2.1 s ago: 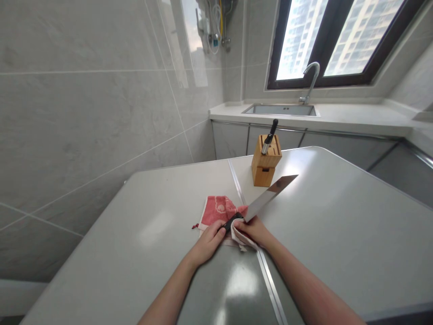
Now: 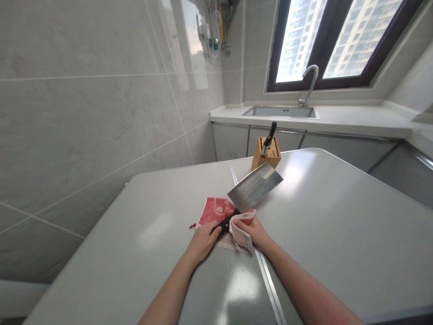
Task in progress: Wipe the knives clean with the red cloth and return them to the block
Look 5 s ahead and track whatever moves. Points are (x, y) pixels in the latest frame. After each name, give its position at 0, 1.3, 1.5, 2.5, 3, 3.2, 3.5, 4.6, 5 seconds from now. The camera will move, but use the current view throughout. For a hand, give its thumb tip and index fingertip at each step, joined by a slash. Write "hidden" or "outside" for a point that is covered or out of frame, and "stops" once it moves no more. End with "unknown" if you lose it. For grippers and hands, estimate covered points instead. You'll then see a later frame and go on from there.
cleaver with black handle: (248, 194) (258, 196) (257, 197) (256, 201) stops
right hand: (234, 221)/(235, 220) (227, 236)/(227, 224) (229, 230)/(230, 220) (234, 221)/(232, 221) (231, 224)/(231, 224) (231, 223)/(231, 223) (232, 223)/(232, 223) (230, 228)/(230, 221) (232, 222)/(233, 223)

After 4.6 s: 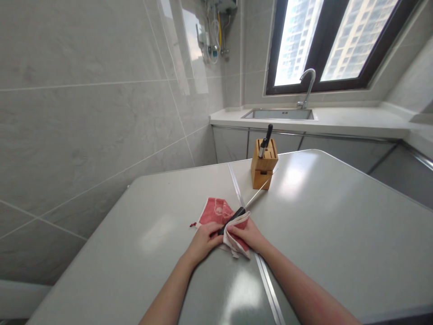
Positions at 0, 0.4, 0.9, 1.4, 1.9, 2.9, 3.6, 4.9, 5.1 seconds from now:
cleaver with black handle: (252, 200) (253, 202) (255, 199) (258, 199) (256, 201) (254, 205) (254, 205) (275, 142) (280, 143)
red cloth with white border: (223, 222) (224, 221) (223, 221) (224, 221) (224, 222) (222, 224) (223, 228) (231, 234) (233, 235)
left hand: (227, 236)/(228, 233) (227, 236)/(228, 230) (225, 237)/(225, 226) (224, 235)/(221, 226) (221, 233)/(217, 230) (221, 232)/(217, 230) (219, 226)/(220, 229) (286, 128)/(276, 137) (288, 131)/(280, 137)
right hand: (228, 228)/(229, 222) (230, 222)/(231, 224) (233, 219)/(234, 223) (230, 224)/(231, 223) (228, 227)/(228, 224) (227, 232)/(226, 229) (227, 234)/(227, 229) (228, 230)/(228, 226) (228, 230)/(227, 226)

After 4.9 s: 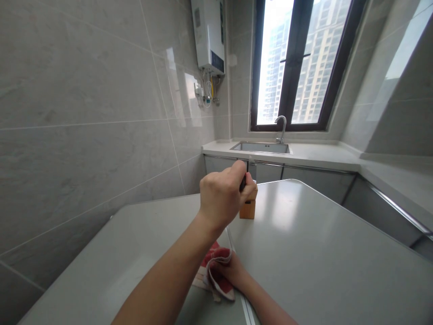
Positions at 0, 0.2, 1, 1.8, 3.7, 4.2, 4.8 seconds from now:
cleaver with black handle: (244, 181) (247, 182) (259, 179) (268, 157) (254, 184) stops
red cloth with white border: (215, 269) (217, 270) (218, 274) (220, 273) (210, 260) (224, 260) (220, 258)
left hand: (244, 175)/(240, 180) (247, 176)/(243, 180) (260, 172)/(255, 174) (280, 157)/(264, 155) (192, 250)/(195, 241) (198, 262)/(206, 246) (202, 255)/(210, 255)
right hand: (211, 265)/(212, 260) (212, 265)/(211, 260) (211, 265)/(212, 260) (211, 263)/(211, 258) (216, 251)/(216, 256) unknown

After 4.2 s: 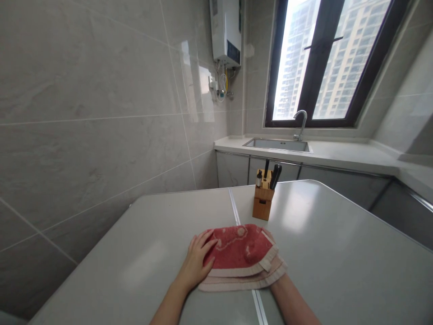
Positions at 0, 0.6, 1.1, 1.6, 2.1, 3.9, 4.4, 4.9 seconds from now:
red cloth with white border: (237, 257) (233, 255) (227, 261) (225, 262) (225, 261) (226, 260) (222, 261) (238, 239)
left hand: (210, 257)/(219, 241) (215, 251)/(223, 252) (211, 245)/(208, 243) (207, 247)/(209, 242) (209, 247)/(209, 247) unknown

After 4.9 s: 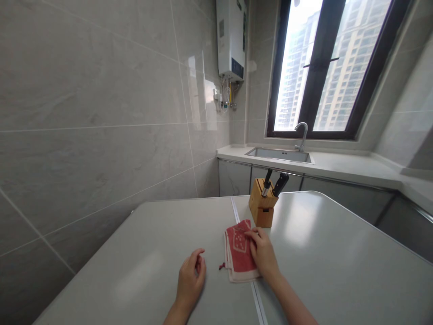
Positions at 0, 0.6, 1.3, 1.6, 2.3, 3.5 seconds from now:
cleaver with black handle: (278, 189) (278, 189) (278, 189) (278, 189) (278, 189) (264, 175)
red cloth with white border: (242, 251) (250, 248) stops
wooden knife block: (262, 203) (262, 203) (262, 203) (262, 203) (258, 200) (230, 191)
left hand: (202, 260)/(204, 252) (204, 259)/(207, 253) (205, 259)/(208, 257) (208, 260)/(211, 262) (209, 264)/(212, 267) (202, 259)/(201, 243)
right hand: (253, 240)/(244, 236) (254, 244)/(251, 232) (241, 256)/(240, 240) (243, 254)/(241, 240) (256, 202)/(279, 194) (238, 196)/(254, 185)

